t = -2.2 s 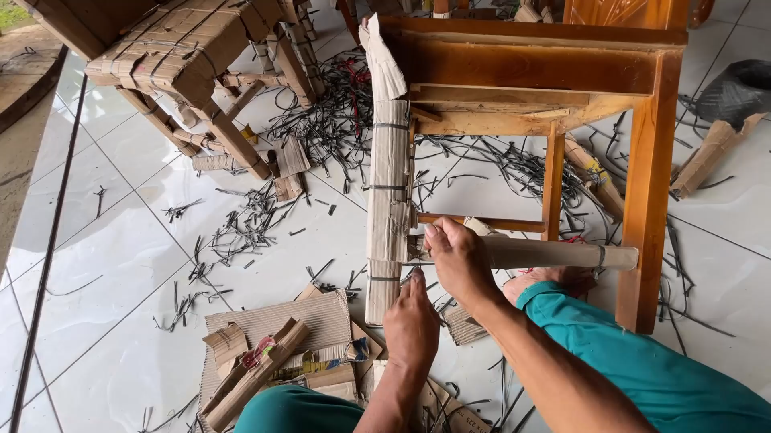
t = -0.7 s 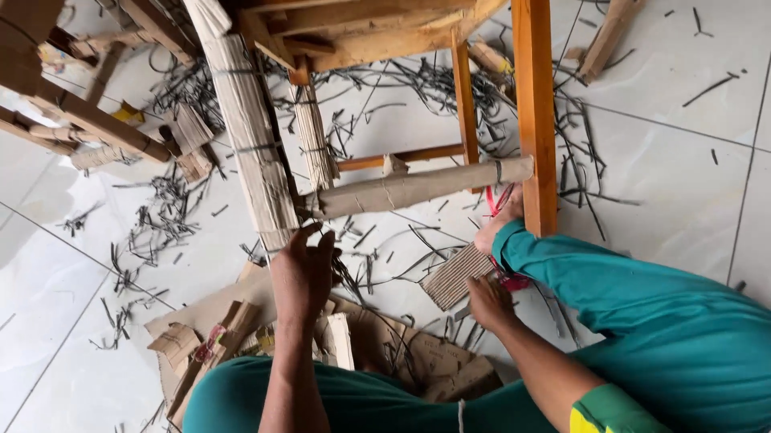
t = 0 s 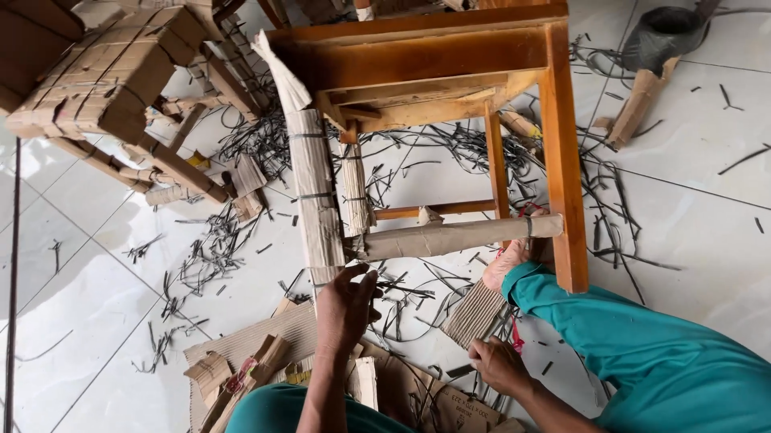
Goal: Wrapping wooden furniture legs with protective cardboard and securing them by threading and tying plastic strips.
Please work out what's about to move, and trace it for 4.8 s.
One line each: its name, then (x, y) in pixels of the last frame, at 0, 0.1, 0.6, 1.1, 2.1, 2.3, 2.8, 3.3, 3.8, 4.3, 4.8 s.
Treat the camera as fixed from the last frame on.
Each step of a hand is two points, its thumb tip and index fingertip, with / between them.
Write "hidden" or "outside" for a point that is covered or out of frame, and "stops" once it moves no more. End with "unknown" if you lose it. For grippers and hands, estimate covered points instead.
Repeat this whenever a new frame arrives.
red-handled knife with red cord: (473, 367) (463, 359) (465, 329) (465, 321) (426, 313) (404, 310) (364, 284) (371, 289) (379, 287) (362, 280) (366, 286)
black plastic tie strip: (361, 255) (361, 254) (358, 249) (358, 249) (358, 249) (349, 262) (348, 266) (345, 264) (340, 252) (341, 262) (351, 264)
left hand: (374, 276)/(365, 269) (377, 277)/(366, 273) (392, 287)/(381, 294) (453, 314)/(461, 327) (365, 271)/(348, 261) (347, 276)/(359, 280) (350, 279)/(358, 293) (350, 282)/(357, 291) (345, 254)/(343, 251) (349, 280)/(346, 279) (350, 287)/(350, 287)
right hand: (474, 361)/(476, 356) (466, 349)/(468, 343) (468, 319)/(470, 307) (464, 313)/(470, 306) (427, 328)/(422, 322) (425, 318)/(413, 314) (391, 290)/(377, 282) (392, 290)/(378, 291) (397, 291)/(382, 294) (380, 289)/(367, 291) (381, 292)/(368, 296)

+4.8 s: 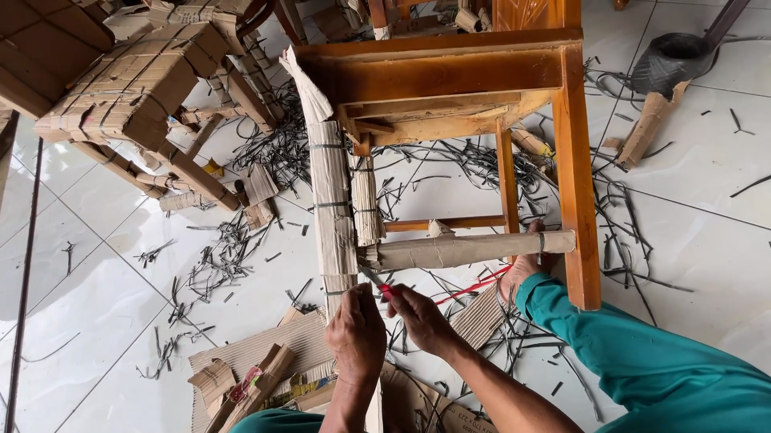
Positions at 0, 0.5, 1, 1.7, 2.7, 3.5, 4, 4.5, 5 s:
varnished wooden chair: (448, 123) (444, 118) (438, 114) (437, 101) (436, 87) (416, 84) (437, 91) (451, 94) (437, 108)
red-handled knife with red cord: (384, 290) (423, 332) (493, 401) stops
left hand: (367, 292)/(366, 291) (326, 273)/(323, 276) (369, 278)/(315, 248) (360, 275)/(335, 282) (333, 282)/(317, 283) (341, 294)/(331, 297) (352, 293)/(344, 295) (353, 300)/(352, 296) (363, 301)/(360, 309)
right hand: (395, 297)/(381, 302) (429, 341)/(421, 350) (500, 324)/(561, 264) (600, 184)/(558, 205) (587, 200)/(561, 195) (597, 199)/(568, 143) (556, 185)/(538, 125) (490, 192)/(490, 139) (420, 206)/(438, 154)

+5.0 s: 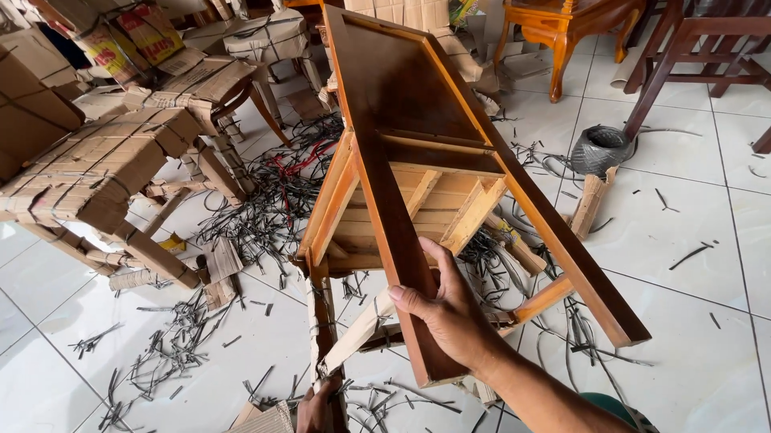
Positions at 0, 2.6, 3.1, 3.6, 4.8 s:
varnished wooden chair: (410, 192) (453, 180) (465, 191) (443, 198) hidden
right hand: (397, 292)/(412, 240) (478, 273)/(491, 237) (534, 288)/(543, 245) (505, 320)/(519, 269) (559, 262)/(554, 259)

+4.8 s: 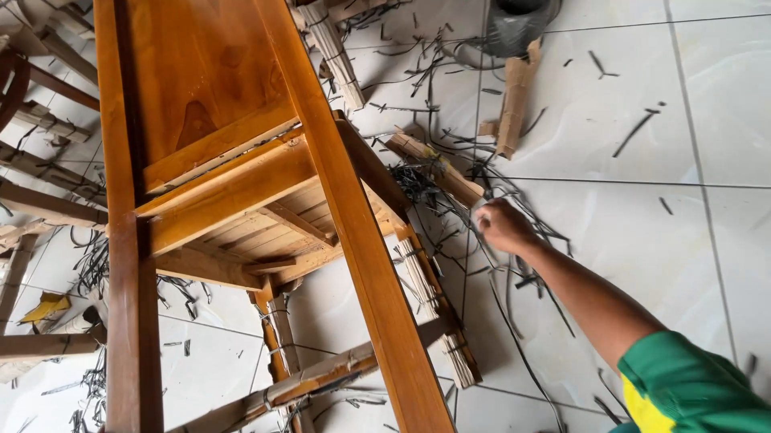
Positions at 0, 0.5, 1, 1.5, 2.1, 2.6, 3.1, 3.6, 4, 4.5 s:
varnished wooden chair: hidden hidden (266, 220) (217, 267) stops
folded corrugated cardboard piece with yellow patch: (436, 171) (435, 169) (487, 211) (369, 413) (385, 387) (390, 378) (391, 384) (391, 362) (381, 347) (382, 342)
right hand: (479, 224)/(475, 219) (472, 208)/(473, 201) (523, 203)/(511, 174) outside outside/(425, 399) outside/(419, 421) outside outside outside outside

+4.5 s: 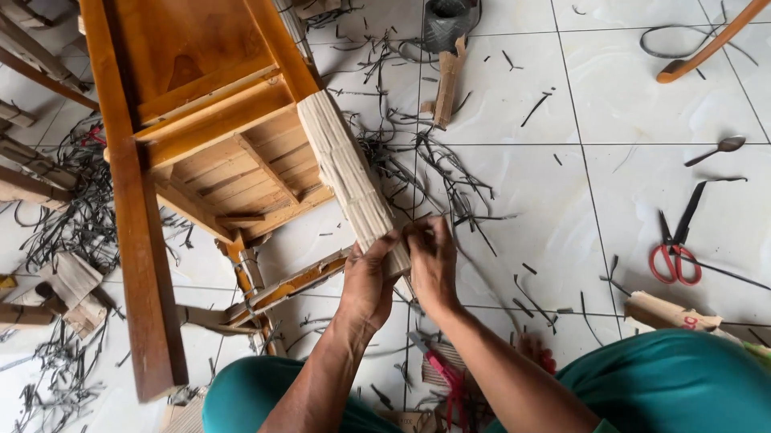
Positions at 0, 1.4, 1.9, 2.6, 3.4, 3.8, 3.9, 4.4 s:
folded corrugated cardboard piece with yellow patch: (353, 183) (356, 213) (359, 208) (360, 198) stops
long black plastic strip: hidden (460, 200) (493, 227) (415, 308) (396, 297) (404, 319) (399, 325) (362, 292)
left hand: (399, 235)/(389, 227) (395, 260)/(388, 250) (345, 255)/(382, 248) (395, 325)/(407, 333) (361, 326)/(364, 327) (396, 340)/(381, 309) (400, 337)/(398, 330) (340, 304)/(353, 308)
right hand: (410, 228)/(411, 233) (461, 184)/(461, 170) (483, 204)/(476, 200) (439, 297)/(437, 303) (460, 269)/(458, 274) (423, 307)/(419, 315) (406, 320)/(404, 328) (444, 374)/(445, 359)

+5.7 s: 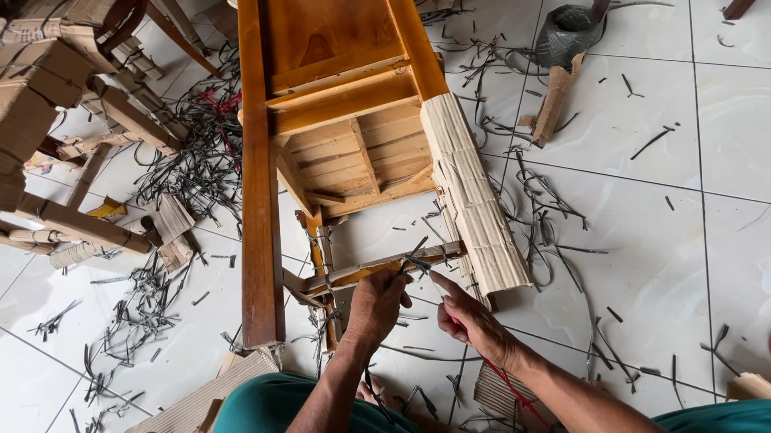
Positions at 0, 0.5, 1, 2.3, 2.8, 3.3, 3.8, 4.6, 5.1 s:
red-handled knife with red cord: (443, 301) (454, 306) (446, 303) (488, 381) (475, 408) stops
long black plastic strip: (413, 259) (438, 280) (421, 288) (393, 290) (402, 294) (440, 271) (457, 241) (439, 293) (440, 300)
left hand: (403, 280)/(413, 283) (428, 295)/(437, 301) (434, 280)/(438, 314) (392, 248)/(411, 249) (395, 246)/(416, 238) (396, 222)/(416, 221) (442, 211)/(447, 219) (436, 263)/(437, 267) (433, 285)/(435, 283)
right hand: (448, 303)/(427, 276) (447, 294)/(428, 271) (444, 304)/(430, 278) (471, 351)/(469, 338) (411, 320)/(402, 311) (494, 308)/(485, 318) (546, 242)/(536, 260) (443, 307)/(429, 298) (444, 301)/(434, 302)

